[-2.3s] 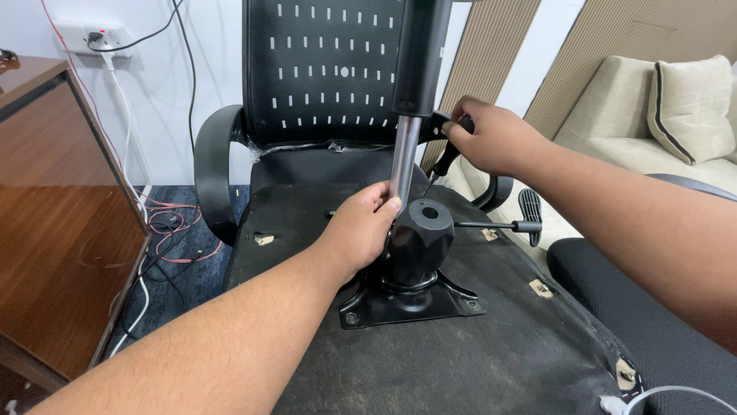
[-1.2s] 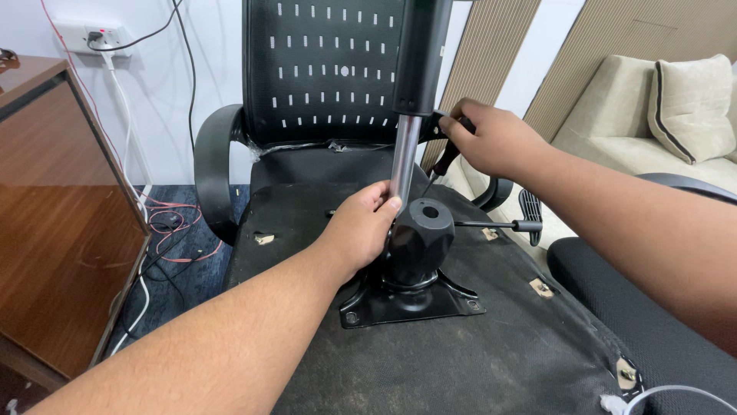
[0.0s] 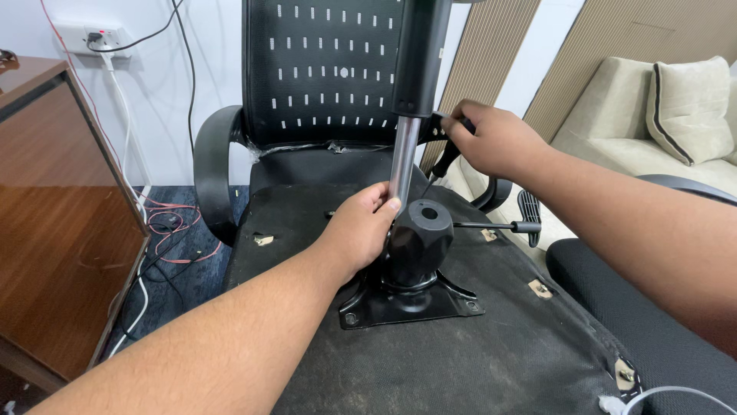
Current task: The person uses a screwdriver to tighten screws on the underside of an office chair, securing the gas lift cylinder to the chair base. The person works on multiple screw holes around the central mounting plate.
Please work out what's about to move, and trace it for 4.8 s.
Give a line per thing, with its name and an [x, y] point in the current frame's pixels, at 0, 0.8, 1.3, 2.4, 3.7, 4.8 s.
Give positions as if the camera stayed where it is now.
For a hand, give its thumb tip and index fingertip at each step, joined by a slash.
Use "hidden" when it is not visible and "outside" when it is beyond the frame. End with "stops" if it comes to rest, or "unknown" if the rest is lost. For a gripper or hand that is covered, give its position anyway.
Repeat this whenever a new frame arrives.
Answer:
black-handled screwdriver: [443, 163] [444, 164] [444, 160] [508, 178] [484, 215] [487, 209]
left hand: [396, 202]/[402, 193] [397, 202]/[403, 191] [397, 200]/[404, 192] [393, 196]/[399, 188] [389, 214]/[382, 216] [389, 214]/[382, 216]
right hand: [448, 127]/[457, 129] [452, 134]/[459, 133] [456, 138]/[455, 128] [558, 153]/[552, 156] [504, 230]/[500, 205] [515, 197]/[510, 206]

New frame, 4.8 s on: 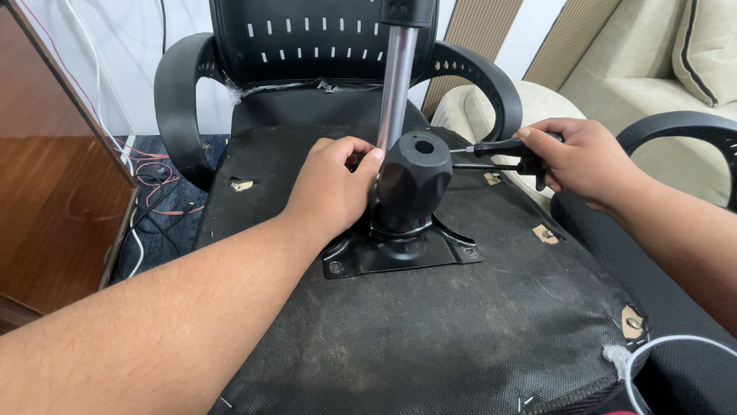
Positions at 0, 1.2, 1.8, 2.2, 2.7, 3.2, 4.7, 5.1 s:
black-handled screwdriver: [489, 149] [485, 143] [481, 141] [478, 143] [488, 146] [488, 143] [505, 116] [503, 119]
small metal screw: hidden hidden hidden hidden hidden hidden [354, 85] [332, 166]
left hand: [379, 152]/[371, 157] [378, 151]/[372, 157] [361, 132]/[361, 136] [387, 150]/[386, 143] [403, 165]/[410, 154] [402, 164]/[405, 154] [350, 84]/[350, 94] [330, 162]/[329, 169]
right hand: [522, 133]/[515, 145] [519, 130]/[510, 139] [518, 130]/[506, 138] [516, 133]/[502, 140] [524, 135]/[510, 142] [526, 134]/[512, 140] [549, 110]/[528, 121] [549, 114]/[528, 128]

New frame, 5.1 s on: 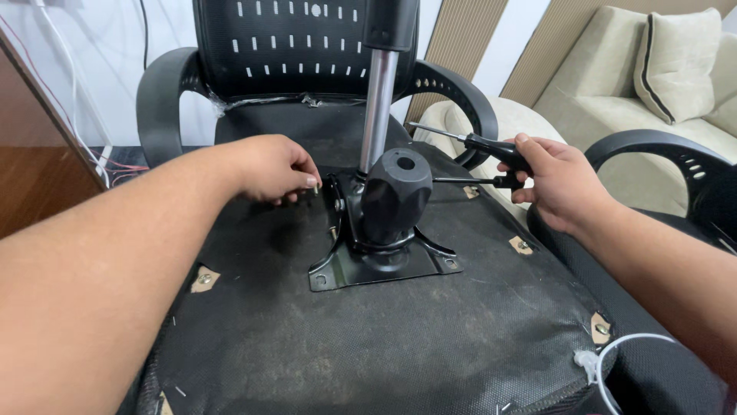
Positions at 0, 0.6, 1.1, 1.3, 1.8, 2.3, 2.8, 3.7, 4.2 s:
black-handled screwdriver: [479, 143] [473, 152] [487, 145] [516, 128] [478, 125] [447, 156] [289, 72] [273, 116] [276, 117]
small metal screw: [316, 188] [322, 203] [327, 215] stops
left hand: [313, 182]/[313, 189] [319, 209]/[314, 213] [296, 164]/[289, 171] [292, 160]/[288, 167] [371, 124]/[364, 117] [477, 182]/[491, 131] [298, 54]/[274, 11] [269, 97]/[249, 68] [273, 103]/[254, 73]
right hand: [520, 139]/[502, 151] [512, 146]/[498, 161] [531, 127]/[537, 117] [570, 101]/[582, 83] [546, 121]/[575, 74] [490, 177]/[511, 123] [423, 253]/[413, 182] [422, 241]/[413, 193] [421, 241]/[410, 193]

